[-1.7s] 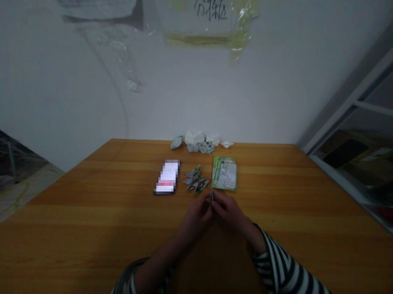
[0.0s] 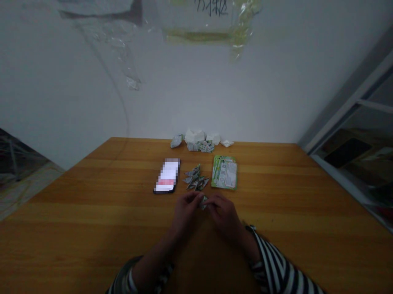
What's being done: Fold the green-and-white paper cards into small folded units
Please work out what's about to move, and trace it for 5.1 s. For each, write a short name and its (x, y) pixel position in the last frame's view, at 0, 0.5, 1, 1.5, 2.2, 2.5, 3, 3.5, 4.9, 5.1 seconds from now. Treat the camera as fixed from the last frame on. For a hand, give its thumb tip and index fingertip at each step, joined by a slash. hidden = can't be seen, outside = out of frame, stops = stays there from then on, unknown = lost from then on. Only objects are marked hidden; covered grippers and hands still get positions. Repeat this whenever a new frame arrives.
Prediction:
small folded green-and-white paper unit: (204, 202) (209, 204) (209, 201) (214, 198) (211, 202) (209, 203) (211, 201) stops
left hand: (205, 196)/(205, 199) (209, 199)/(211, 200) (206, 194)/(209, 200) (213, 203)/(215, 212) (210, 198)/(210, 211) (209, 200)/(209, 211) (211, 202)/(215, 200) (210, 203)/(212, 203) (213, 205)/(216, 204) (213, 205)/(214, 205)
right hand: (210, 206)/(204, 205) (210, 199)/(210, 205) (212, 197)/(214, 204) (217, 194)/(217, 202) (213, 198)/(215, 206) (211, 200)/(212, 205) (213, 198)/(207, 195) (214, 196)/(209, 200) (214, 198)/(212, 210) (213, 198)/(212, 211)

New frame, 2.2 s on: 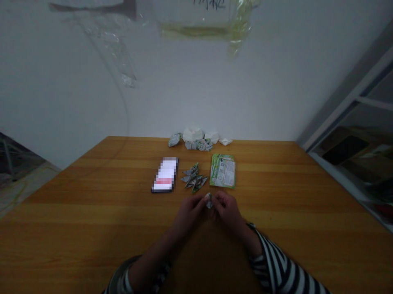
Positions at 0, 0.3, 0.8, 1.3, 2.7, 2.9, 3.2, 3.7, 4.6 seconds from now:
small folded green-and-white paper unit: (209, 201) (207, 202) (209, 200) (209, 198) (210, 200) (209, 200) (209, 198) (215, 195) (216, 199)
left hand: (208, 197)/(208, 210) (207, 199)/(207, 209) (209, 201)/(213, 199) (208, 202)/(210, 202) (211, 204)/(214, 203) (211, 204)/(212, 204) (208, 201)/(210, 200) (210, 203)/(209, 201) (208, 204)/(203, 204)
right hand: (211, 197)/(213, 205) (209, 199)/(210, 204) (211, 197)/(205, 194) (212, 195)/(207, 199) (212, 197)/(210, 209) (211, 197)/(210, 210) (211, 195)/(208, 206) (227, 189)/(220, 191) (215, 199)/(218, 190)

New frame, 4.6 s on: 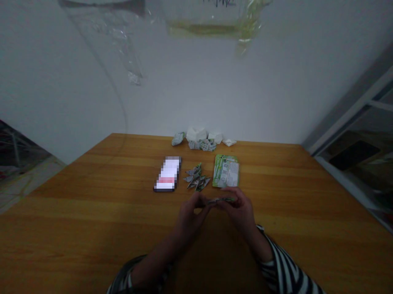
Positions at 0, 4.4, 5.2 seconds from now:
green-and-white printed paper card: (228, 173) (208, 193) (209, 195)
right hand: (219, 201)/(221, 192) (219, 193)/(218, 200) (220, 195)/(217, 196)

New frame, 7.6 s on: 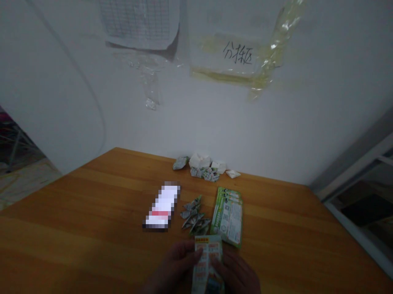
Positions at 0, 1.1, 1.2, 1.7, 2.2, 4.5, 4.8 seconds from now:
green-and-white printed paper card: (208, 264) (212, 245) (212, 246) (210, 249) (210, 250) (205, 264) (210, 256)
left hand: (203, 249)/(208, 249) (208, 252)/(205, 266) (208, 251)/(201, 268) (209, 250)/(213, 248) (205, 251)/(207, 249) (203, 249)/(205, 259) (202, 252)/(206, 248)
right hand: (217, 275)/(213, 262) (220, 249)/(217, 262) (220, 249)/(217, 262) (217, 249)/(217, 260) (216, 249)/(215, 261) unknown

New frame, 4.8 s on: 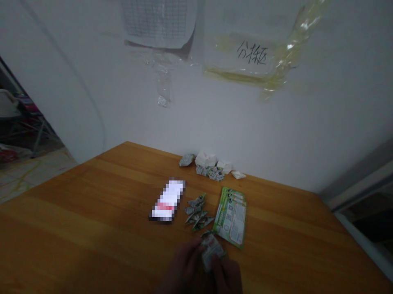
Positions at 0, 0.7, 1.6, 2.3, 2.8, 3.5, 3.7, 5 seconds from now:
green-and-white printed paper card: (212, 252) (205, 265) (201, 286) (208, 256) (210, 251) (208, 249) (209, 249) (212, 250)
left hand: (205, 247)/(208, 244) (205, 247)/(201, 259) (205, 262)/(197, 274) (212, 260)/(212, 258) (212, 259)/(213, 249) (210, 244)/(201, 255) (211, 245)/(202, 258) (209, 246)/(203, 259)

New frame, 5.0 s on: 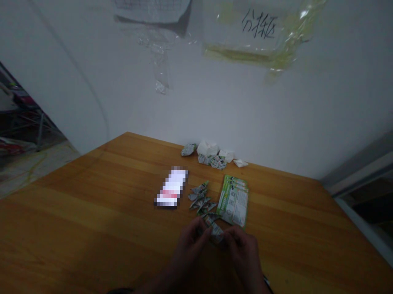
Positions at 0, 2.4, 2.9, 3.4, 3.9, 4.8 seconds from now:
green-and-white printed paper card: (215, 232) (211, 238) (219, 230) (219, 223) (221, 222) (218, 224)
left hand: (212, 229)/(206, 240) (212, 235)/(217, 226) (212, 231)/(214, 221) (212, 227)/(212, 232) (214, 227)/(213, 219) (212, 226)/(212, 225)
right hand: (223, 232)/(222, 245) (218, 242)/(214, 232) (217, 235)/(224, 246) (219, 229)/(221, 239) (220, 228)/(226, 239) (225, 225)/(222, 213)

